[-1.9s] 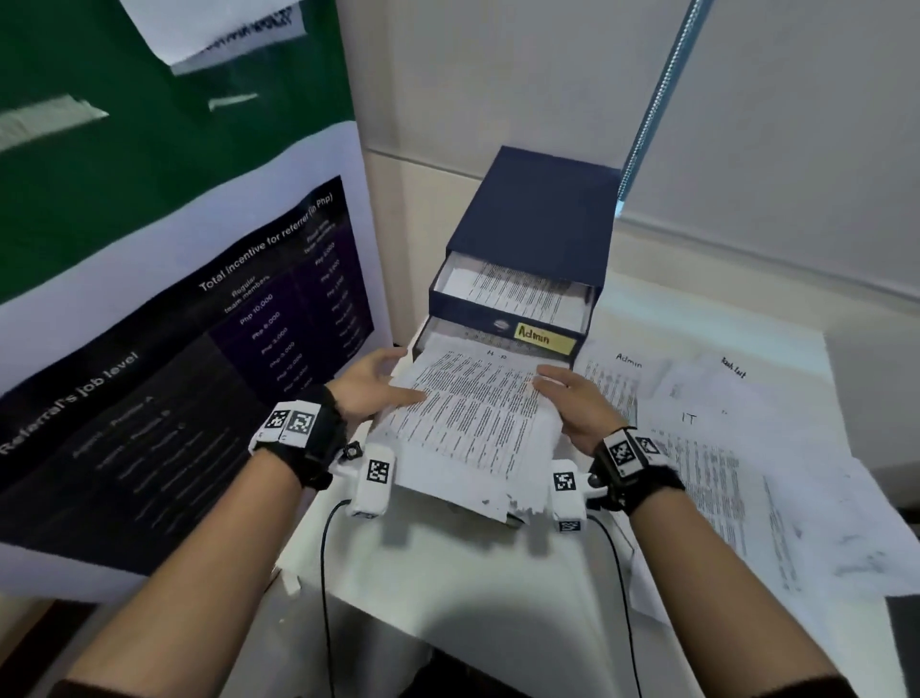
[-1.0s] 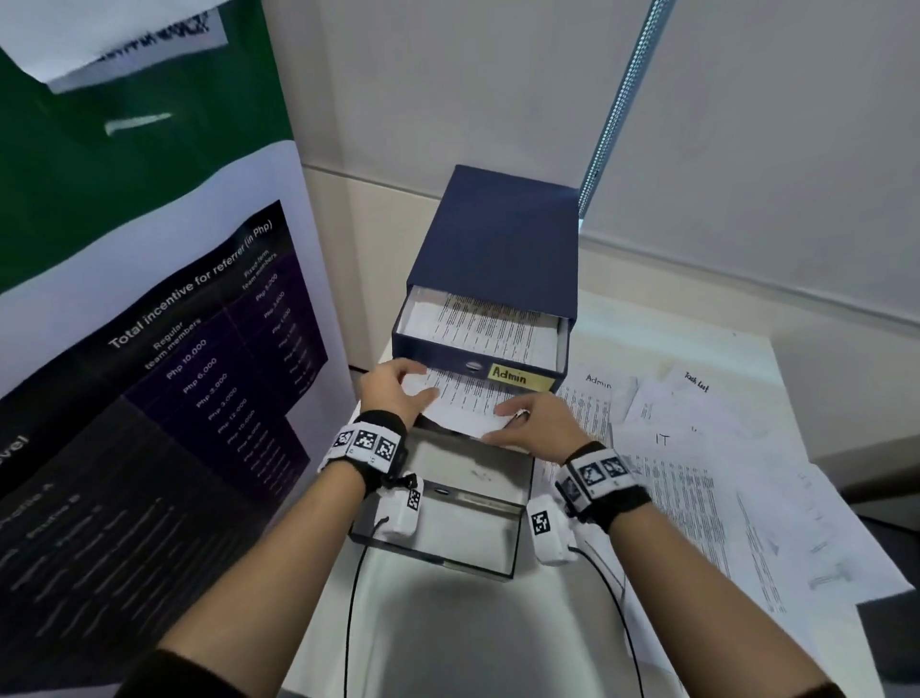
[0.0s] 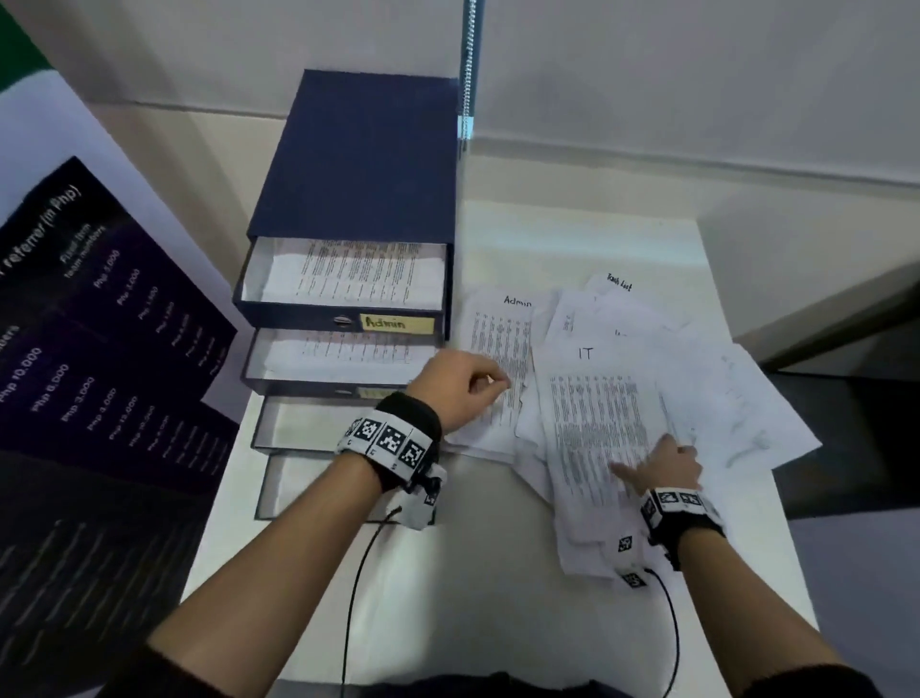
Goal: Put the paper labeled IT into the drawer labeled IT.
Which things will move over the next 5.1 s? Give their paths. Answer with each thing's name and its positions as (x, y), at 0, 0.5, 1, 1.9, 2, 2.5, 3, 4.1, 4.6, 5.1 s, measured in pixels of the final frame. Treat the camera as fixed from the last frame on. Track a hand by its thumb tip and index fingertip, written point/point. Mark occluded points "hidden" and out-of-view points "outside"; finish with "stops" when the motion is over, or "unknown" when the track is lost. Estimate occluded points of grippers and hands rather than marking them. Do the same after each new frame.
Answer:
paper labeled IT: (601, 435) (690, 424) (651, 411) (310, 500) (278, 558) (326, 562) (327, 536) (351, 491) (369, 487) (355, 488)
bunch of papers labeled Admin: hidden (627, 446) (627, 446) (627, 446) (627, 446) (627, 446) (627, 446) (627, 446) (627, 446) (586, 474)
left hand: (504, 383)/(508, 384) (550, 454)/(540, 439) (611, 390)/(564, 376) (222, 470)/(270, 455) (206, 520)/(245, 512) (248, 584)/(266, 587) (241, 557)/(267, 547) (283, 479)/(292, 475) (362, 504)/(360, 504) (514, 480)/(513, 475)
right hand: (611, 469)/(669, 449) (742, 457)/(743, 472) (710, 441)/(705, 447) (418, 490)/(392, 467) (384, 537)/(364, 522) (394, 553)/(381, 543) (393, 513)/(391, 487) (410, 499)/(405, 486) (534, 465)/(520, 455) (619, 496)/(636, 480)

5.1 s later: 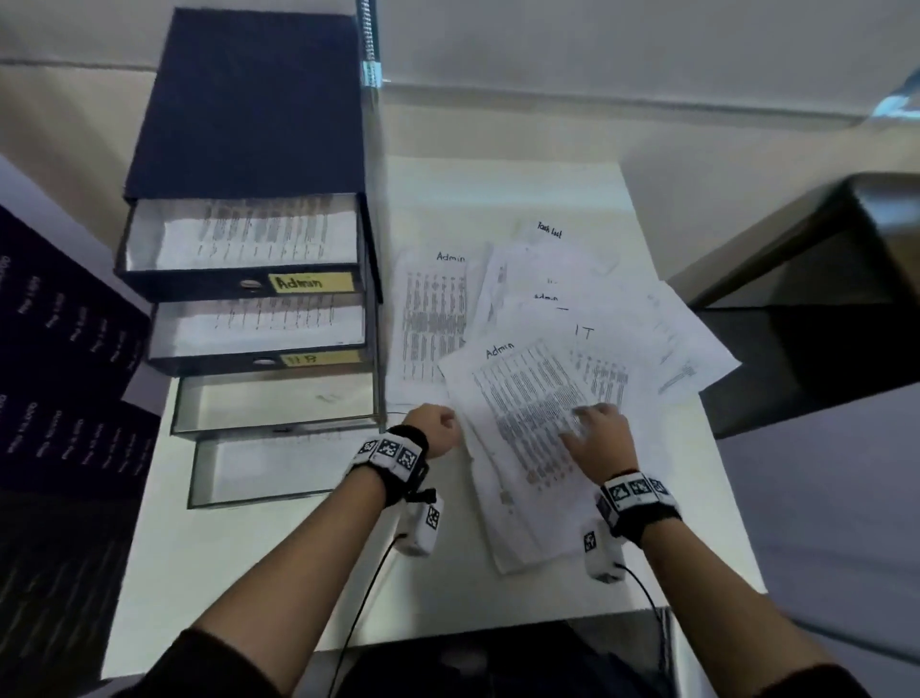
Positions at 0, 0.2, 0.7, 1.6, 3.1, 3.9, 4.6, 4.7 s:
bunch of papers labeled Admin: (529, 417) (532, 418) (622, 380) (571, 328) (204, 301) (251, 228) (262, 233) (259, 231)
left hand: (459, 432)/(458, 428) (482, 420)/(468, 411) (480, 396)/(477, 417) (543, 339)/(520, 334) (31, 325)/(47, 271) (240, 250)/(253, 267) (289, 251)/(286, 266) (318, 245)/(318, 238)
right hand: (561, 434)/(577, 417) (565, 432)/(593, 400) (648, 398)/(652, 405) (617, 355)/(619, 341) (264, 308)/(265, 273) (296, 223)/(299, 224) (487, 326)/(487, 328) (526, 366)/(538, 365)

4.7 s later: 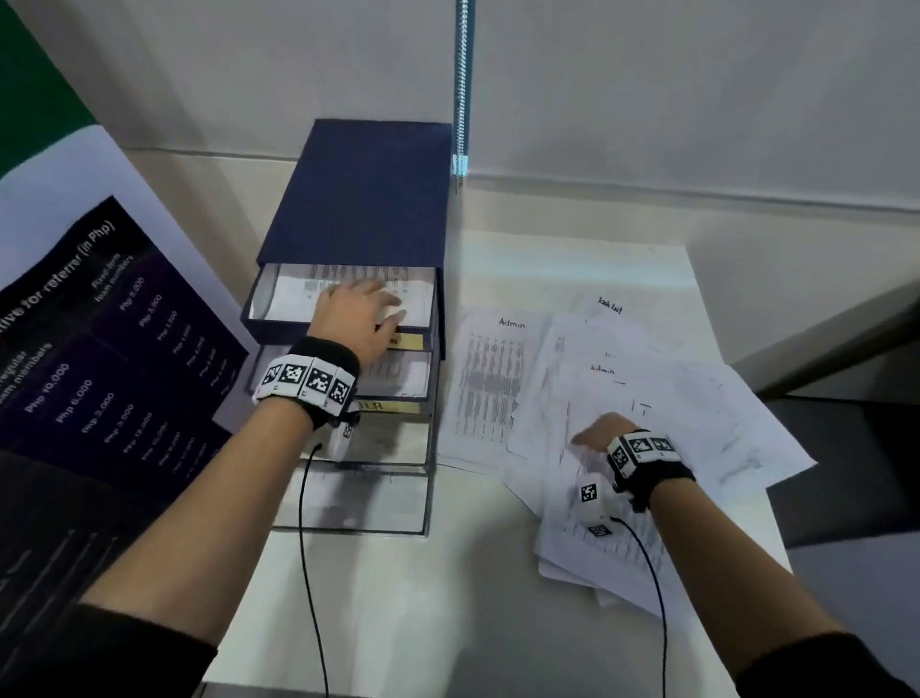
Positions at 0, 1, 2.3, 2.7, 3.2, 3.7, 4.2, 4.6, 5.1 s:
thick stack of papers labeled IT: (611, 504) (658, 487) (632, 508) (614, 505) (603, 501) (599, 494) (616, 396) (613, 408) (545, 369)
left hand: (399, 310)/(399, 303) (583, 473)/(571, 464) (601, 498)/(602, 487) (576, 468)/(554, 451) (558, 471)/(561, 449) (564, 461)/(545, 419) (561, 393)/(560, 364) (579, 416)/(562, 409) (484, 349)/(449, 310)
right hand: (576, 436)/(588, 437) (728, 489)/(730, 499) (677, 502)/(697, 502) (661, 503)/(684, 511) (658, 498)/(667, 495) (658, 492)/(676, 460) (683, 414)/(684, 397) (647, 450)/(674, 426) (620, 379)/(661, 319)

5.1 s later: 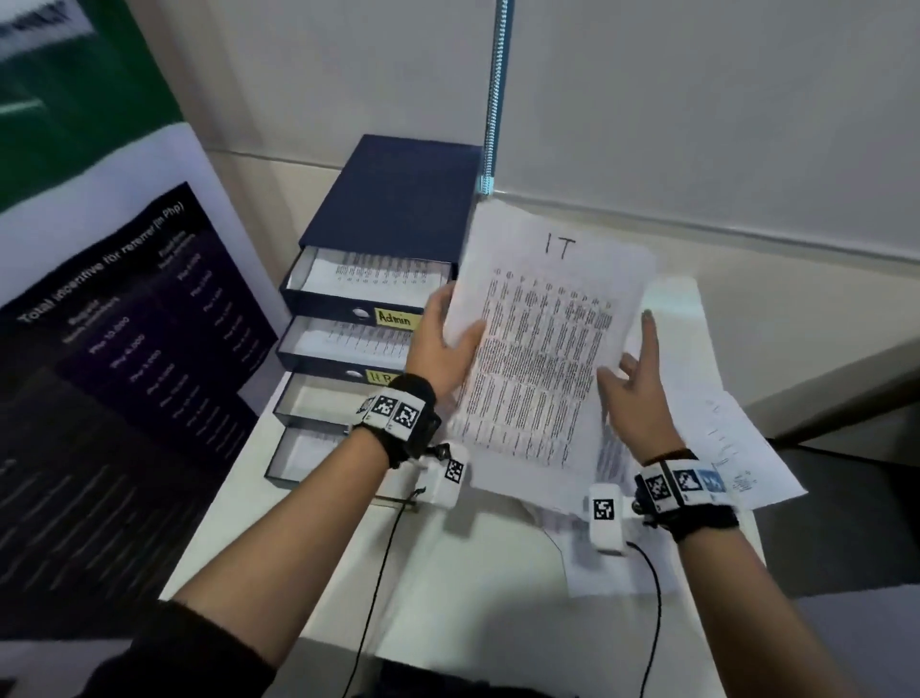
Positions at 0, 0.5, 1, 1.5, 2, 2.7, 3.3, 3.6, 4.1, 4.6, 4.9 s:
thick stack of papers labeled IT: (539, 360) (339, 491) (340, 525) (360, 506) (369, 469) (327, 468) stops
few papers labeled IT: hidden (585, 430) (585, 430) (585, 430) (585, 430) (588, 432) (587, 491) (588, 482) (616, 491) (592, 527) (634, 432)
left hand: (480, 323)/(454, 289) (273, 415)/(264, 375) (261, 453)/(275, 447) (288, 480)/(294, 458) (305, 461)/(317, 453) (454, 464)/(454, 469) (551, 468)/(537, 455) (549, 465)/(521, 421) (533, 422)/(526, 420) (563, 472)/(541, 455) (590, 401)/(589, 395)
right hand: (600, 365)/(640, 313) (380, 479)/(359, 453) (363, 514)/(340, 494) (389, 486)/(385, 465) (384, 470)/(387, 463) (564, 494)/(576, 481) (610, 490)/(645, 488) (627, 467)/(665, 479) (691, 510)/(699, 515) (645, 504)/(647, 500) (690, 432)/(700, 412)

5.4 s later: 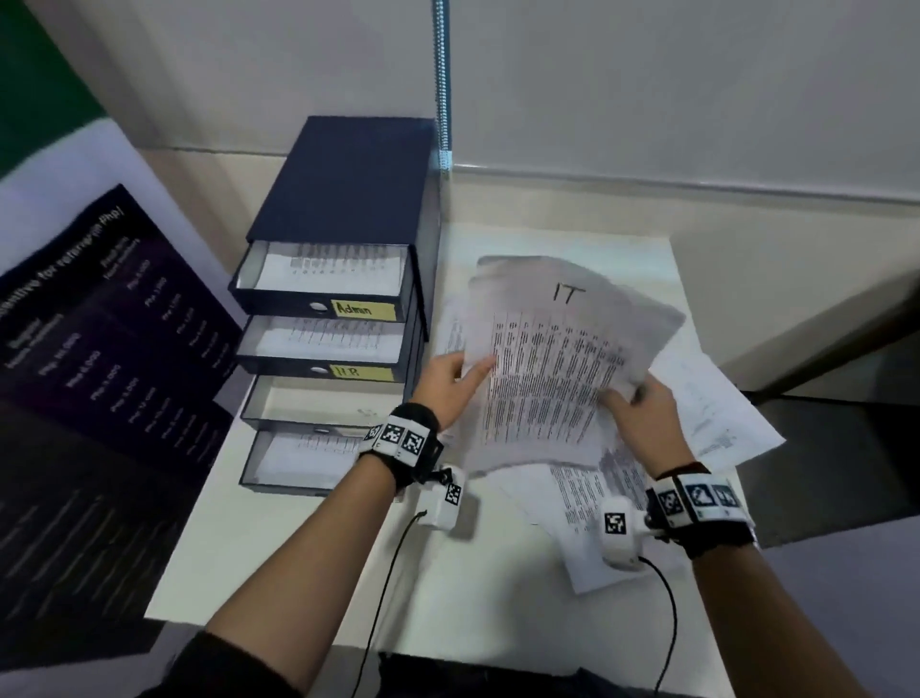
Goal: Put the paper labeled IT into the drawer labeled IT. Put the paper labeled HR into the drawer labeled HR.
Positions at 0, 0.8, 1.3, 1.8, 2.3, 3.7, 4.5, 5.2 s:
few papers labeled IT: (549, 374) (282, 533) (298, 485) (323, 468) stops
papers with red HR heading: hidden (577, 462) (577, 462) (577, 462) (554, 465) (565, 463) (618, 364) (438, 384)
left hand: (495, 358)/(482, 372) (225, 514)/(233, 477) (244, 469)/(258, 461) (305, 476)/(319, 479) (399, 462)/(398, 472) (516, 406)/(522, 409) (572, 338)/(573, 332) (360, 339)/(351, 324)
right hand: (602, 391)/(604, 379) (345, 509)/(341, 485) (349, 526)/(346, 508) (391, 475)/(382, 463) (524, 528)/(534, 524) (626, 480)/(628, 454) (662, 370)/(676, 353) (493, 375)/(502, 305)

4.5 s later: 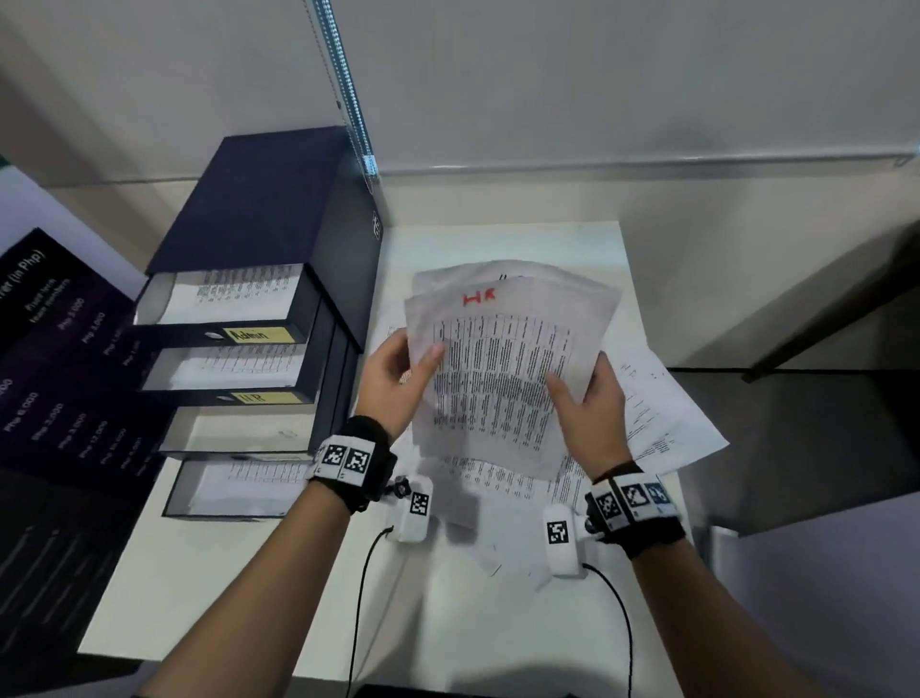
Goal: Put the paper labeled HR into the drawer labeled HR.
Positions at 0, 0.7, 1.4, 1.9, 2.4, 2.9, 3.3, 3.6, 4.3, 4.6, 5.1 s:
papers with red HR heading: (500, 374) (308, 411) (143, 411) (190, 377) (226, 369) stops
sheet labeled Admin: (500, 496) (500, 496) (500, 496) (500, 496) (500, 496) (458, 461) (448, 460) (441, 435) (4, 398) outside (15, 322)
left hand: (442, 352)/(441, 346) (228, 371)/(224, 356) (40, 443)/(63, 418) (132, 392)/(140, 378) (210, 377)/(225, 374) (377, 450)/(380, 418) (418, 455)/(407, 441) (406, 422)/(407, 420) (83, 357)/(57, 330) (12, 372)/(31, 350) (131, 324)/(137, 312)
right hand: (550, 376)/(563, 357) (355, 400)/(358, 326) (225, 400)/(226, 385) (230, 386)/(251, 389) (390, 413)/(400, 405) (504, 489)/(541, 476) (500, 485)/(517, 474) (487, 448)/(527, 435) (250, 325)/(237, 315) (222, 319)/(229, 318) (228, 335)/(220, 338)

